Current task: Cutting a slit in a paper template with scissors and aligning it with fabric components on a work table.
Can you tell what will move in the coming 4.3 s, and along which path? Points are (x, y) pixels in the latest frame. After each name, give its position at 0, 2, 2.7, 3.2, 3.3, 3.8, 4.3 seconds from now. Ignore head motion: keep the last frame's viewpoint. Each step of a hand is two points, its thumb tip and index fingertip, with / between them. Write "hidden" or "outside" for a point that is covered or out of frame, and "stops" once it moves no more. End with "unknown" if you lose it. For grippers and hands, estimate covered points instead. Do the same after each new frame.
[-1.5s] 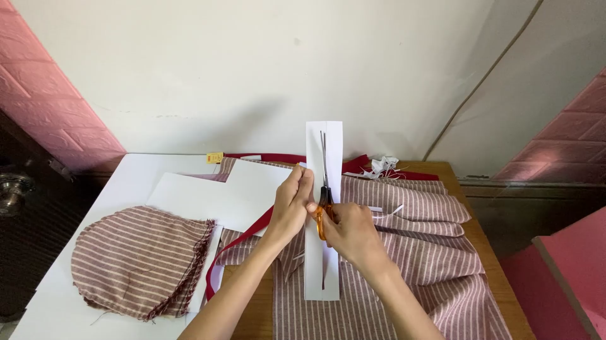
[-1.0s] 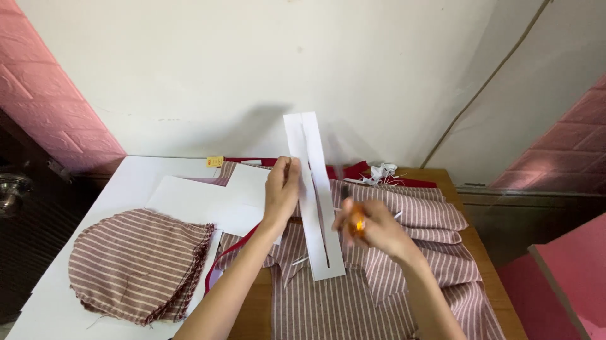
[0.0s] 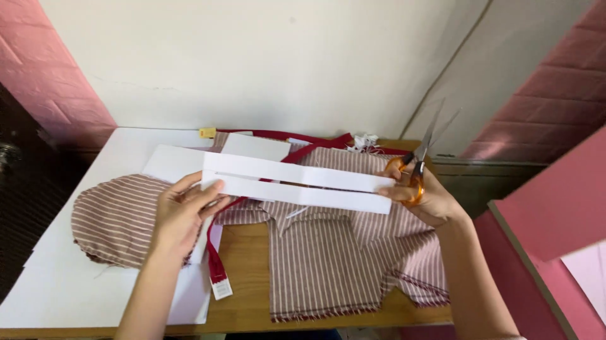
white paper strip template with slit: (301, 185) (311, 170) (312, 168) (292, 204) (284, 199) (319, 254) (316, 258)
orange-handled scissors: (418, 159) (329, 232) (318, 227) (385, 203) (382, 206) (403, 221) (392, 217)
red zipper with tag: (292, 158) (292, 158) (292, 158) (292, 158) (292, 158) (292, 158) (260, 172)
left hand: (218, 188)/(212, 176) (303, 179)/(300, 170) (304, 187)/(301, 183) (281, 197)/(274, 189) (275, 200)/(270, 190) (186, 228)/(173, 213) (220, 244)/(200, 245)
right hand: (375, 193)/(393, 177) (336, 262)/(315, 265) (315, 255)/(312, 247) (365, 226)/(352, 223) (359, 227)/(355, 224) (394, 236)/(395, 229) (399, 235)/(390, 215)

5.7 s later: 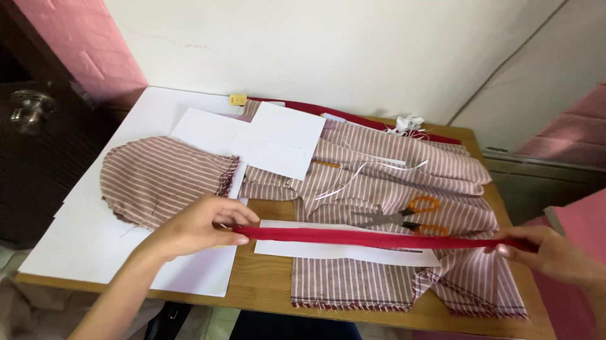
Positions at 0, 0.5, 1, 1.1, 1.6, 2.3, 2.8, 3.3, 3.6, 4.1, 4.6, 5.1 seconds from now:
white paper strip template with slit: (346, 247) (346, 247) (346, 247) (346, 247) (339, 249) (336, 220) (395, 236) (336, 223) (360, 234) (382, 225) stops
red zipper with tag: (379, 240) (367, 242) (386, 248) (387, 251) (381, 275) (396, 275) (411, 263) (364, 263) (366, 267) (363, 228) (367, 224) (365, 223)
left hand: (248, 242)/(258, 225) (253, 245)/(261, 238) (275, 253)/(266, 220) (280, 269)/(279, 217) (296, 233)/(287, 223) (293, 199)/(295, 189) (301, 227)/(312, 210) (288, 249)/(295, 241) (287, 257)/(295, 238) (291, 235)/(294, 232) (293, 223)/(293, 219) (292, 218)/(290, 219)
right hand: (498, 249)/(489, 239) (434, 239)/(430, 220) (341, 267)/(342, 250) (343, 268)/(346, 261) (353, 289)/(351, 265) (373, 285)/(370, 281) (336, 248)/(333, 228) (344, 247)/(336, 235) (361, 258)/(344, 234) (374, 240)/(377, 219) (376, 238)/(379, 221) (374, 229)/(380, 220)

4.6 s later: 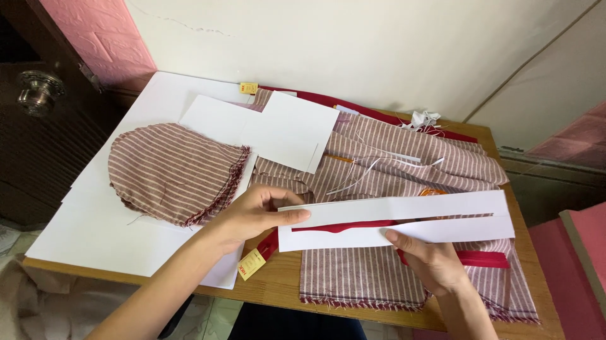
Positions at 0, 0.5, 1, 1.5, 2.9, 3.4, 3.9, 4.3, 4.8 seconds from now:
white paper strip template with slit: (398, 221) (396, 223) (379, 207) (360, 199) (434, 171) (426, 167) (393, 161) (385, 162) (377, 160)
red zipper with tag: (383, 224) (382, 222) (386, 231) (368, 229) (425, 165) (424, 146) (403, 150) (403, 150) (391, 148)
left hand: (307, 220)/(306, 215) (305, 214)/(303, 215) (298, 200)/(293, 205) (297, 210)/(314, 212) (332, 170)/(329, 185) (317, 140)/(316, 143) (295, 157)/(297, 145) (287, 150)/(289, 135) (288, 154)/(293, 138)
right hand: (389, 237)/(393, 220) (388, 228)/(394, 219) (400, 250)/(401, 226) (381, 232)/(381, 246) (466, 150)/(407, 155) outside/(465, 134) (494, 178)/(481, 153) (484, 175)/(487, 151) (460, 194)/(460, 171)

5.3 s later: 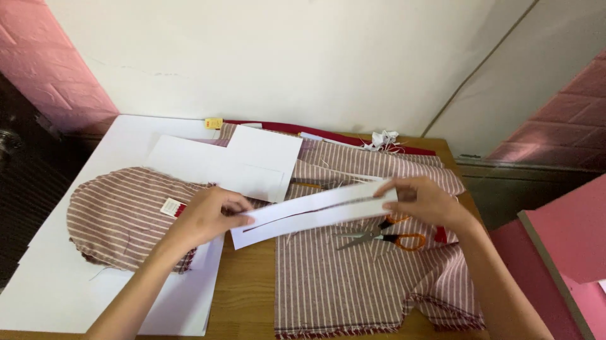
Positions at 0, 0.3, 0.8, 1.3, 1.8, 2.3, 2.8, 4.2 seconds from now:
white paper strip template with slit: (317, 211) (280, 176) (286, 179) (299, 156) (289, 182) (303, 185) (310, 189) (323, 189)
orange-handled scissors: (381, 233) (381, 233) (380, 235) (419, 251) (340, 268) (347, 260) (345, 257) (355, 261)
red zipper with tag: (308, 212) (325, 201) stops
left hand: (251, 222)/(252, 211) (235, 199)/(236, 195) (287, 242)/(280, 203) (297, 217)/(300, 206) (308, 246)/(305, 229) (320, 248)/(317, 226) (323, 248)/(320, 226) (332, 234)/(328, 239)
right hand: (386, 208)/(378, 194) (406, 193)/(401, 179) (410, 242)/(392, 220) (427, 262)/(413, 255) (341, 307)/(366, 286) (346, 298)/(378, 283) (343, 294)/(384, 283) (359, 305)/(383, 300)

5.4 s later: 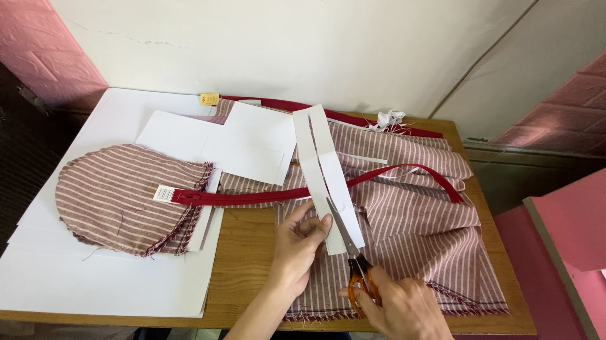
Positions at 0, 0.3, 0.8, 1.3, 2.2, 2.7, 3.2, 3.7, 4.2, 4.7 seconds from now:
white paper strip template with slit: (324, 176) (329, 179) (327, 178) (338, 184) (334, 147) (327, 138) (327, 146) (324, 156) stops
orange-handled scissors: (353, 252) (354, 249) (354, 250) (356, 247) (357, 235) (358, 228) (359, 225) (354, 222) (351, 223) (351, 229)
left hand: (331, 222)/(314, 198) (336, 230)/(328, 206) (337, 228)/(335, 212) (341, 230)/(336, 235) (328, 195)/(312, 163) (324, 189)/(304, 159) (326, 192)/(304, 160) (324, 194)/(302, 159) stops
right hand: (353, 292)/(372, 286) (350, 291)/(371, 287) (357, 289)/(375, 287) (357, 284)/(372, 286) (347, 285)/(382, 279) (350, 277)/(386, 260) (351, 276)/(384, 253) (346, 271)/(382, 256) (343, 269)/(376, 255) (344, 279)/(375, 260)

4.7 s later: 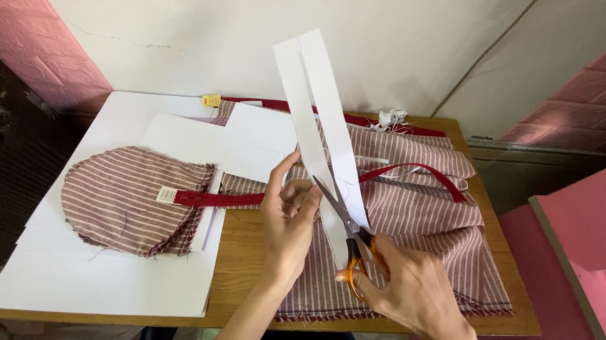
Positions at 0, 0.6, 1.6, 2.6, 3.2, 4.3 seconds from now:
white paper strip template with slit: (327, 154) (331, 157) (332, 161) (329, 157) (328, 171) (341, 194)
left hand: (321, 193)/(298, 157) (322, 189)/(303, 157) (327, 191)/(312, 160) (322, 178)/(311, 155) (320, 187)/(313, 169) (334, 210)/(325, 189)
right hand: (345, 278)/(377, 259) (345, 268)/(364, 258) (347, 265)/(356, 258) (359, 264)/(366, 257) (353, 263)/(358, 252) (350, 258)/(354, 246)

